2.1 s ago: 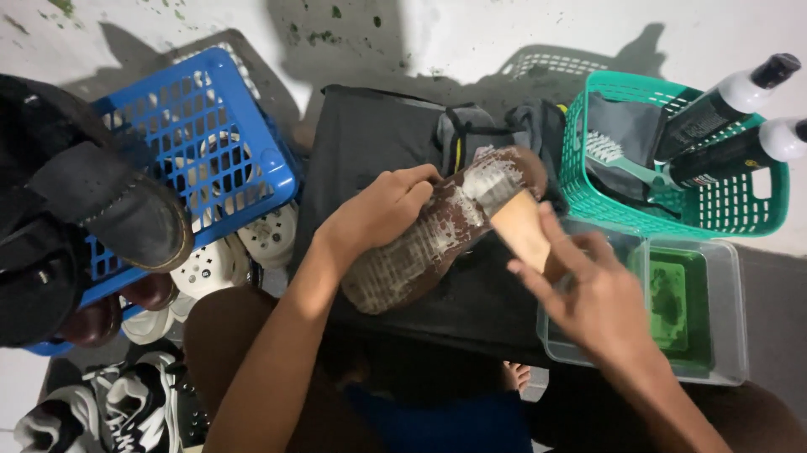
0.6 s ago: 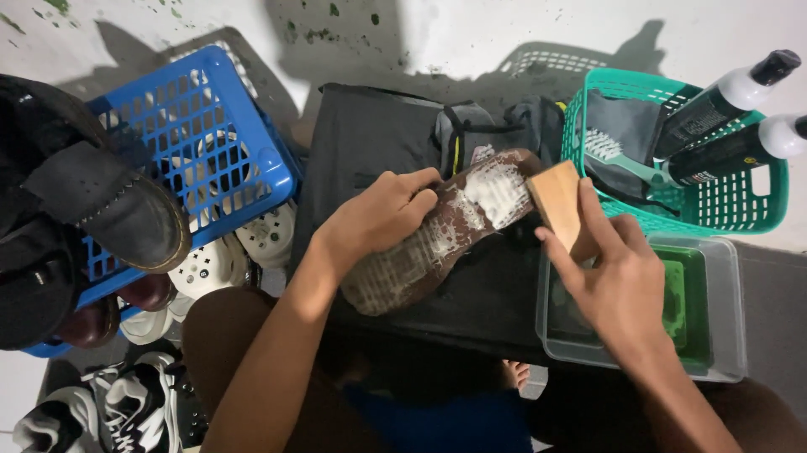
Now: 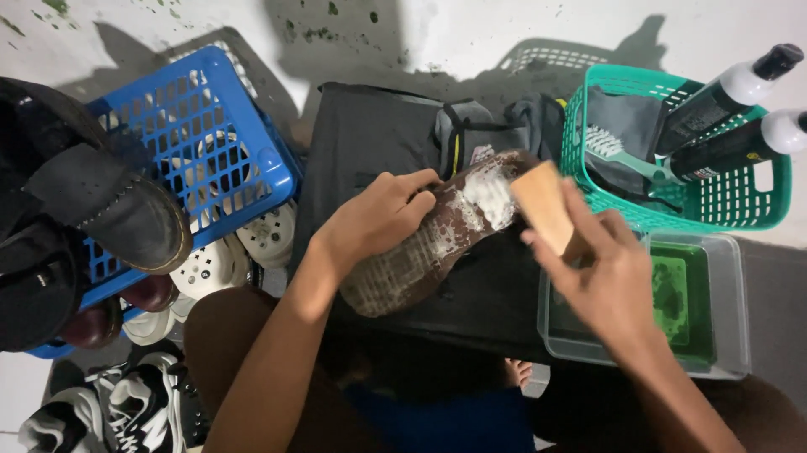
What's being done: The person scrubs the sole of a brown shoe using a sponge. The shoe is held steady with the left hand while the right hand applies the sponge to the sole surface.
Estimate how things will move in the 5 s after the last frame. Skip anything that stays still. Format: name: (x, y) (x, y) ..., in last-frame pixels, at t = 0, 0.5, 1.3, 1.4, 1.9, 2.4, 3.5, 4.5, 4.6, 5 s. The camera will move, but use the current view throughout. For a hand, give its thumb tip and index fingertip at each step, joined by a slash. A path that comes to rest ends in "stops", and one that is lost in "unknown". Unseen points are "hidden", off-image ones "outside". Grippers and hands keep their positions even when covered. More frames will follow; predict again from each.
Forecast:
wooden scrub brush: (547, 209) (532, 212) (557, 184) (535, 197) (552, 184) (518, 198) (510, 204) (544, 184) (526, 194) (551, 179)
right hand: (533, 245)/(571, 183) (520, 250)/(553, 185) (541, 212)/(584, 155) (524, 236)/(560, 168) (536, 214)/(582, 153) (510, 233)/(541, 170) (502, 240)/(528, 175) (523, 213)/(566, 153) (516, 226)/(549, 164) (535, 210)/(578, 150)

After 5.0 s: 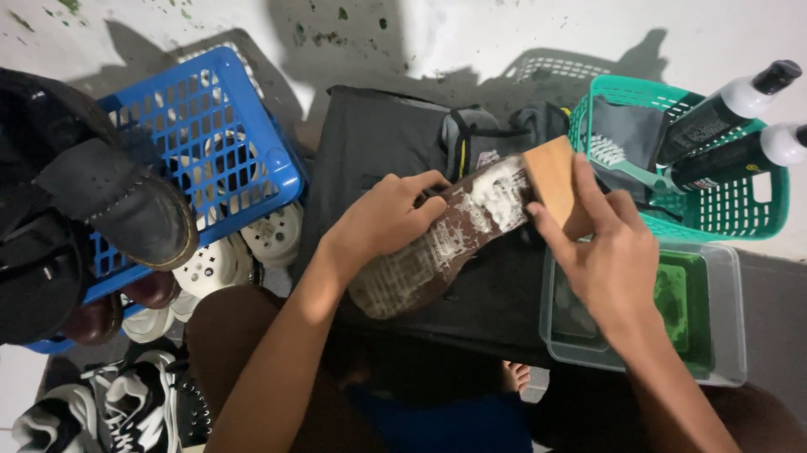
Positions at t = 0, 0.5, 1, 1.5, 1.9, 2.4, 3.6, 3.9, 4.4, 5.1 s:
wooden scrub brush: (556, 184) (553, 186) (545, 194) (524, 204) (531, 193) (513, 196) (537, 201) (536, 199) (519, 200) (486, 215)
right hand: (539, 214)/(582, 157) (541, 217)/(577, 157) (535, 229)/(563, 165) (515, 239)/(543, 174) (520, 222)/(554, 163) (502, 227)/(537, 166) (526, 234)/(563, 171) (527, 232)/(561, 170) (507, 227)/(545, 172) (478, 244)/(501, 189)

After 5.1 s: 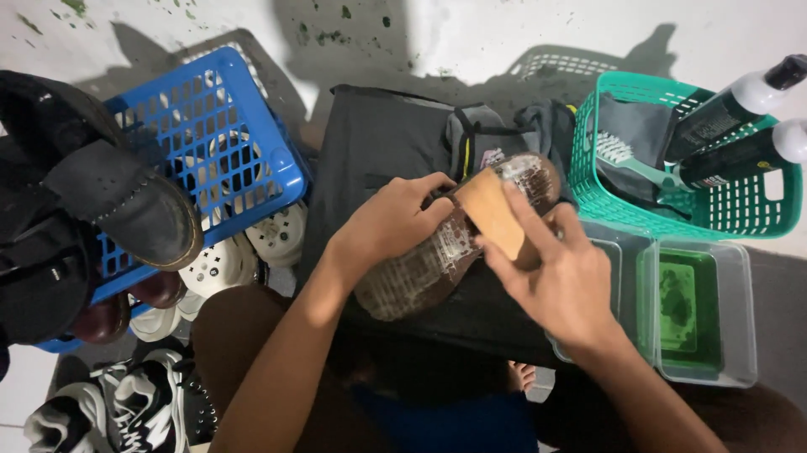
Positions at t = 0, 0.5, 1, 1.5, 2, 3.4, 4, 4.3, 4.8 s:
wooden scrub brush: (492, 215) (487, 219) (496, 216) (503, 215) (505, 216) (485, 218) (478, 226) (473, 231) (481, 223)
left hand: (448, 202)/(457, 194) (450, 204)/(456, 191) (449, 202)/(455, 185) (450, 201)/(456, 187) (441, 193)/(455, 192) (440, 184)/(455, 180) stops
right hand: (484, 245)/(507, 189) (481, 250)/(501, 195) (491, 252)/(514, 194) (497, 247)/(520, 188) (496, 243)/(523, 192) (474, 248)/(503, 195) (468, 258)/(498, 205) (461, 270)/(488, 212) (472, 249)/(496, 199)

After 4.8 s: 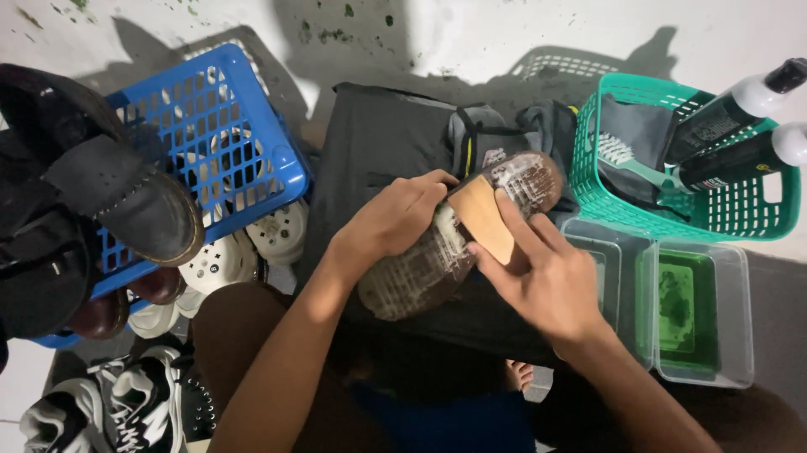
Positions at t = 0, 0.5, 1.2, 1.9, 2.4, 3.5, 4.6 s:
wooden scrub brush: (484, 221) (494, 219) (523, 211) (539, 199) (506, 229) (530, 231) (525, 236)
right hand: (475, 248)/(499, 198) (488, 256)/(516, 198) (514, 243)/(545, 184) (533, 231)/(565, 171) (500, 262)/(524, 209) (524, 263)/(555, 211) (519, 275)/(548, 215)

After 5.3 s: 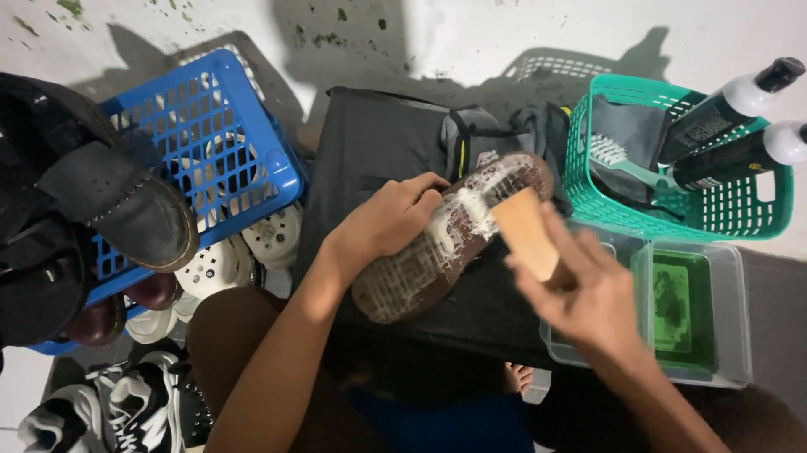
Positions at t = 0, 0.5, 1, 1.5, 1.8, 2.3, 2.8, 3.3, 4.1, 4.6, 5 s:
wooden scrub brush: (527, 233) (508, 249) (532, 235) (541, 230) (532, 237) (550, 225) (527, 247) (551, 228) (542, 240) (561, 222) (557, 227)
right hand: (520, 272)/(552, 210) (506, 283)/(521, 224) (526, 270)/(560, 213) (537, 263)/(567, 202) (527, 272)/(552, 210) (541, 257)/(576, 196) (523, 286)/(542, 226) (546, 267)/(569, 203) (538, 284)/(552, 213) (553, 263)/(581, 195) (550, 274)/(574, 204)

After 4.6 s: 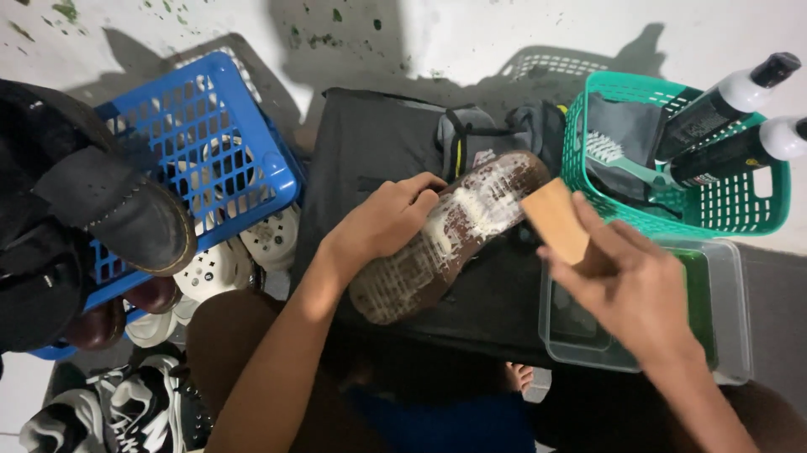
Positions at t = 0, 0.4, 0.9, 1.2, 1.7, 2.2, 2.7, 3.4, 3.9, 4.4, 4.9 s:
wooden scrub brush: (559, 223) (555, 228) (551, 230) (545, 232) (555, 217) (556, 209) (538, 218) (534, 214) (551, 195) (539, 198) (528, 205)
right hand: (551, 263)/(578, 196) (549, 274)/(572, 204) (552, 276)/(568, 208) (544, 276)/(560, 205) (546, 253)/(579, 188) (547, 240)/(580, 180) (530, 252)/(557, 189) (525, 245)/(552, 182) (540, 224)/(582, 164) (530, 230)/(561, 170) (520, 240)/(547, 175)

